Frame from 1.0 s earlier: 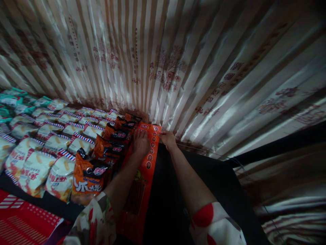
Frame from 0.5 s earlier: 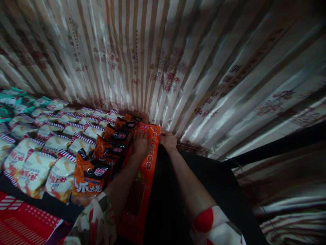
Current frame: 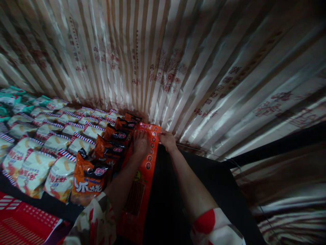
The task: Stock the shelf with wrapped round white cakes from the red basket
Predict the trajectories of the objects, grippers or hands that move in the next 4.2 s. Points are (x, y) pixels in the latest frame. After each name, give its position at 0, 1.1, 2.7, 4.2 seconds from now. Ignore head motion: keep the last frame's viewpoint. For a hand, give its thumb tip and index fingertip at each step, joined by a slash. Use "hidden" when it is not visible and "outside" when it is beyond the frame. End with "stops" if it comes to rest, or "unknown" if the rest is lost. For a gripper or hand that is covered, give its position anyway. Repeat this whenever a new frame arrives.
left hand: (148, 140)/(147, 133) (148, 143)/(147, 135) (146, 144)/(145, 137) (149, 146)/(147, 138)

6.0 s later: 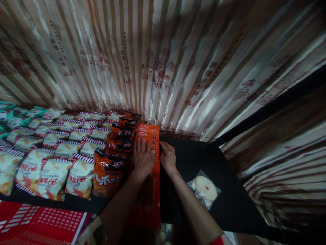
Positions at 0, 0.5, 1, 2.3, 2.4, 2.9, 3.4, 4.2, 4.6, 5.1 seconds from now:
left hand: (152, 151)/(148, 141) (155, 151)/(154, 141) (154, 148)/(152, 141) (154, 158)/(153, 148) (154, 158)/(153, 148) (154, 158)/(153, 148) (154, 159)/(153, 148) (155, 178)/(155, 162) stops
right hand: (165, 151)/(159, 142) (164, 151)/(157, 142) (164, 150)/(157, 143) (168, 158)/(161, 148) (167, 160)/(160, 150) (166, 163)/(159, 153) (165, 164)/(158, 155) (165, 166)/(158, 155) (166, 166)/(159, 154) (166, 172)/(159, 161)

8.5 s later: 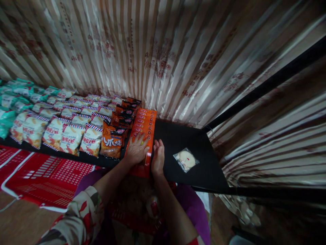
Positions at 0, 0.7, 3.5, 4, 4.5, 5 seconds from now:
wrapped round white cake with red label: hidden hidden hidden hidden (141, 188) (140, 196)
right hand: (163, 147)/(160, 140) (180, 159)/(180, 152) unknown

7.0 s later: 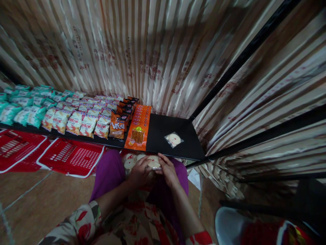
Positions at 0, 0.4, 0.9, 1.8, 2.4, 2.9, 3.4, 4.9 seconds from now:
wrapped round white cake with red label: (153, 163) (154, 162) (155, 157) (158, 145) (159, 136) (160, 130) (160, 126) (157, 114)
left hand: (149, 167)/(151, 161) (151, 162)/(153, 161) (150, 156)/(152, 157) (155, 140)/(155, 145) (156, 131)/(155, 135) (156, 130)/(156, 128) (159, 129)/(160, 123) (158, 122)/(156, 117)
right hand: (158, 158)/(158, 154) (162, 152)/(156, 158) (165, 150)/(157, 159) (163, 144)/(160, 150) (162, 136)/(161, 139) (162, 131)/(163, 133) (162, 126)/(162, 129) (161, 116)/(160, 118)

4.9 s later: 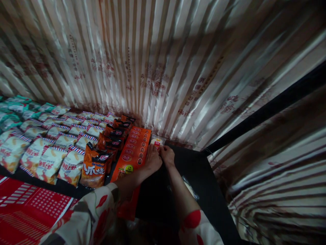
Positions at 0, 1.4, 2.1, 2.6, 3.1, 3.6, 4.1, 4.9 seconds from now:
wrapped round white cake with red dot: (187, 189) (187, 189) (187, 189) (183, 193) (178, 197) (166, 213) (154, 230) outside
left hand: (157, 157)/(154, 146) (158, 154)/(156, 144) (165, 167)/(164, 160) (179, 199)/(179, 184) (176, 231)/(176, 203) (158, 241)/(163, 217) outside/(155, 232) outside
right hand: (162, 147)/(160, 148) (161, 142)/(160, 143) (167, 156)/(166, 153) (183, 178)/(181, 175) (184, 203)/(183, 195) (175, 223)/(172, 210) (164, 244)/(163, 226) outside

